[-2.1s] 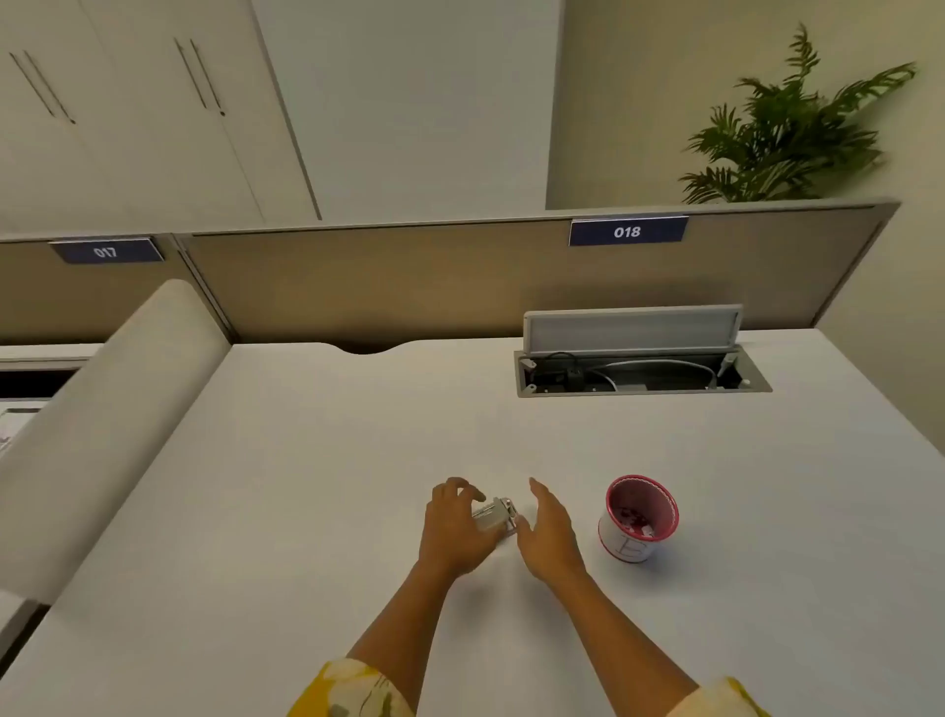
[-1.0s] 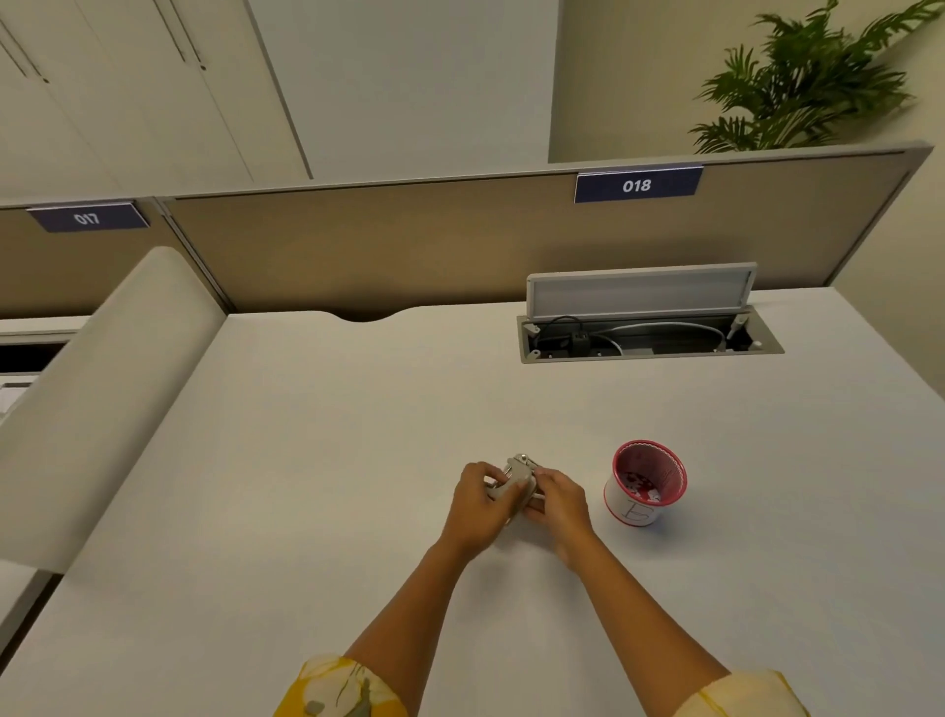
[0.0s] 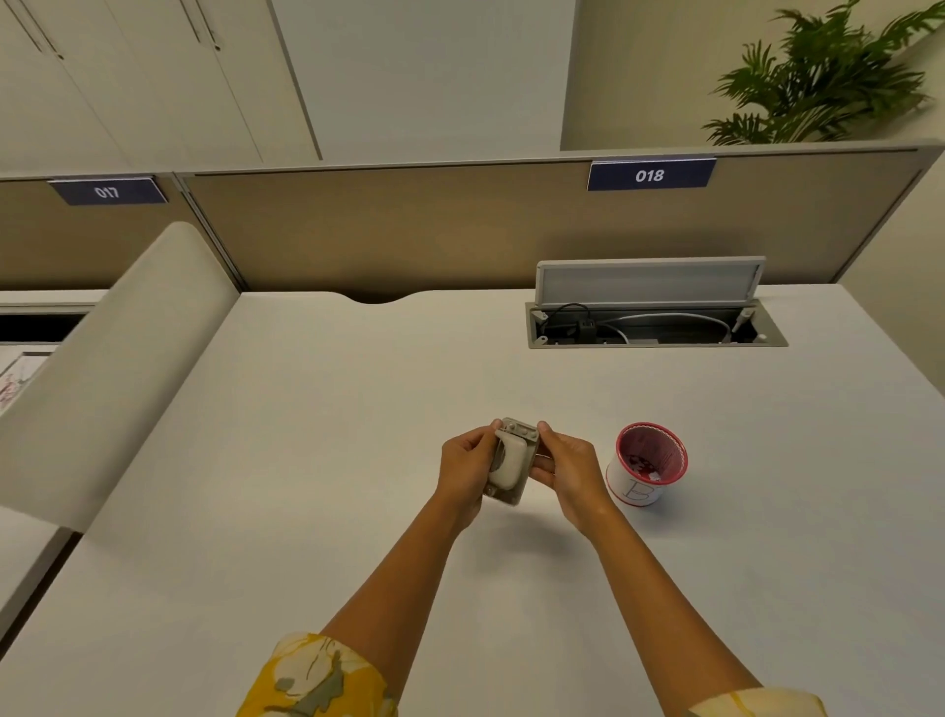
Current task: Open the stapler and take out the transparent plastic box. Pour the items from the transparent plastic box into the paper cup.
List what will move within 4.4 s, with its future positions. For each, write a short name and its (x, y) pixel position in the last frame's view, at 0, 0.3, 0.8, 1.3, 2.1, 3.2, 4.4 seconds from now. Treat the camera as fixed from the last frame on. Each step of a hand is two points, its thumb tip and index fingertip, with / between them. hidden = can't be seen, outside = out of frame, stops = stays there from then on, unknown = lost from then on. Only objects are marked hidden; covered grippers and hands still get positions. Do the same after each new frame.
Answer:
grey metal stapler (hole punch): (511, 460) (515, 464) (513, 465) (521, 459) (534, 436) (575, 455) (581, 505)
left hand: (497, 425)/(517, 430) (500, 425)/(518, 434) (492, 427)/(509, 436) (493, 426)/(518, 432) (503, 434)/(533, 434) (476, 443)/(495, 441) (488, 450)/(508, 445)
right hand: (541, 426)/(519, 431) (545, 428)/(524, 434) (515, 447)/(516, 450) (521, 435)/(521, 455) (537, 409)/(532, 436) (578, 446)/(547, 449) (566, 497)/(586, 499)

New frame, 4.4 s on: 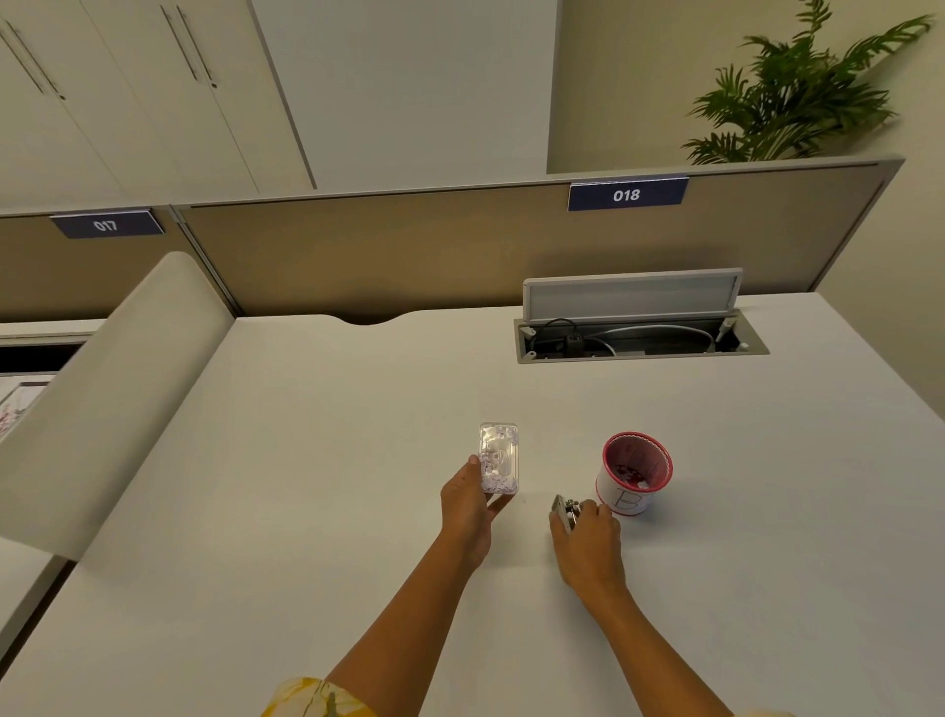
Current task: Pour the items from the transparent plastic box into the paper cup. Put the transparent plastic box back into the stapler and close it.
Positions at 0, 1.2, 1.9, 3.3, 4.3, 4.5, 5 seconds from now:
grey metal stapler (hole punch): (565, 513) (580, 531) stops
transparent plastic box: (499, 458) (621, 448) (647, 457) (642, 458) (641, 443) (592, 454) (508, 461)
left hand: (477, 463)/(497, 458) (554, 446)/(576, 455) (616, 500)/(613, 454) (615, 513)/(613, 459) (593, 443)/(569, 407) (574, 414)/(578, 419) (511, 447)/(515, 443)
right hand: (556, 508)/(576, 510) (671, 440)/(661, 445) (691, 456)/(686, 454) (666, 477)/(676, 467) (691, 441)/(691, 438) (632, 437)/(629, 434) (553, 473)/(566, 463)

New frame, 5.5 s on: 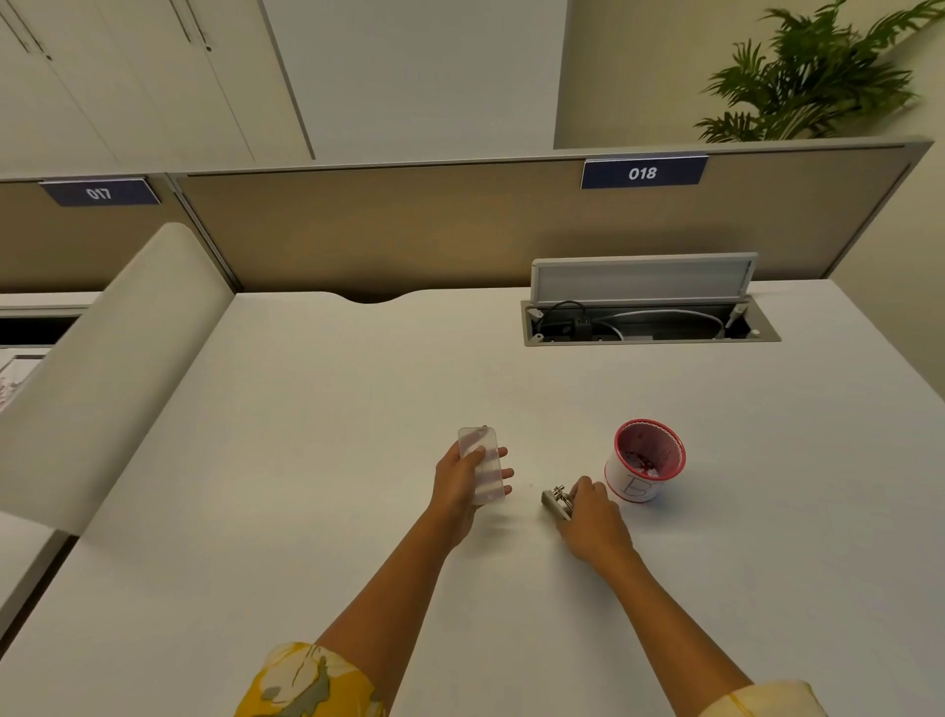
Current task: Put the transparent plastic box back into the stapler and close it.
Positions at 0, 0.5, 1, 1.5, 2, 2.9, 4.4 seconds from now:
grey metal stapler (hole punch): (558, 504) (533, 497) (519, 484) (525, 480) (533, 481) (532, 495) (499, 445)
transparent plastic box: (481, 464) (490, 477) (501, 475) hidden hidden hidden hidden
left hand: (483, 452)/(487, 434) (468, 448)/(501, 450) (490, 449)/(522, 441) (499, 448)/(527, 435) (514, 446)/(534, 441) (513, 458)/(533, 457) (473, 448)/(470, 436)
right hand: (560, 514)/(574, 500) (534, 443)/(513, 477) (536, 441)/(525, 455) (539, 439)/(531, 451) (540, 443)/(534, 454) (547, 455)/(540, 452) (525, 461)/(522, 452)

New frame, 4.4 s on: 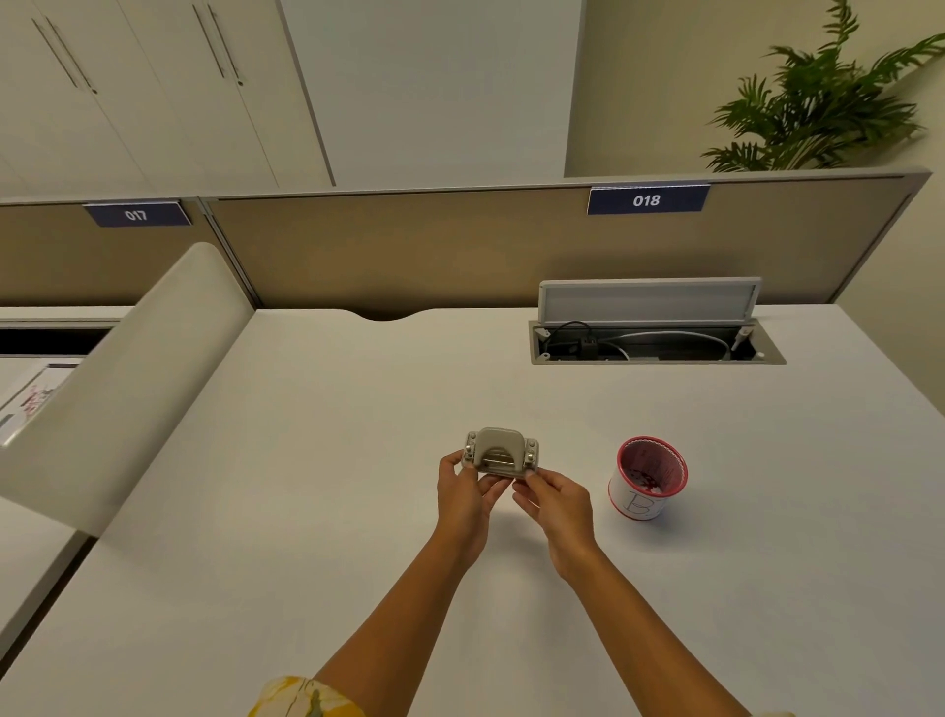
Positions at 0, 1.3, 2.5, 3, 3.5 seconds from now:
grey metal stapler (hole punch): (501, 452) (518, 459) (490, 477) (493, 416) (486, 383)
left hand: (478, 460)/(476, 449) (496, 471)/(488, 461) (478, 452)/(475, 441) (460, 416)/(464, 416) (475, 396)/(462, 379)
right hand: (529, 474)/(526, 466) (520, 477)/(544, 464) (512, 452)/(503, 452) (516, 410)/(514, 412) (509, 383)/(514, 382)

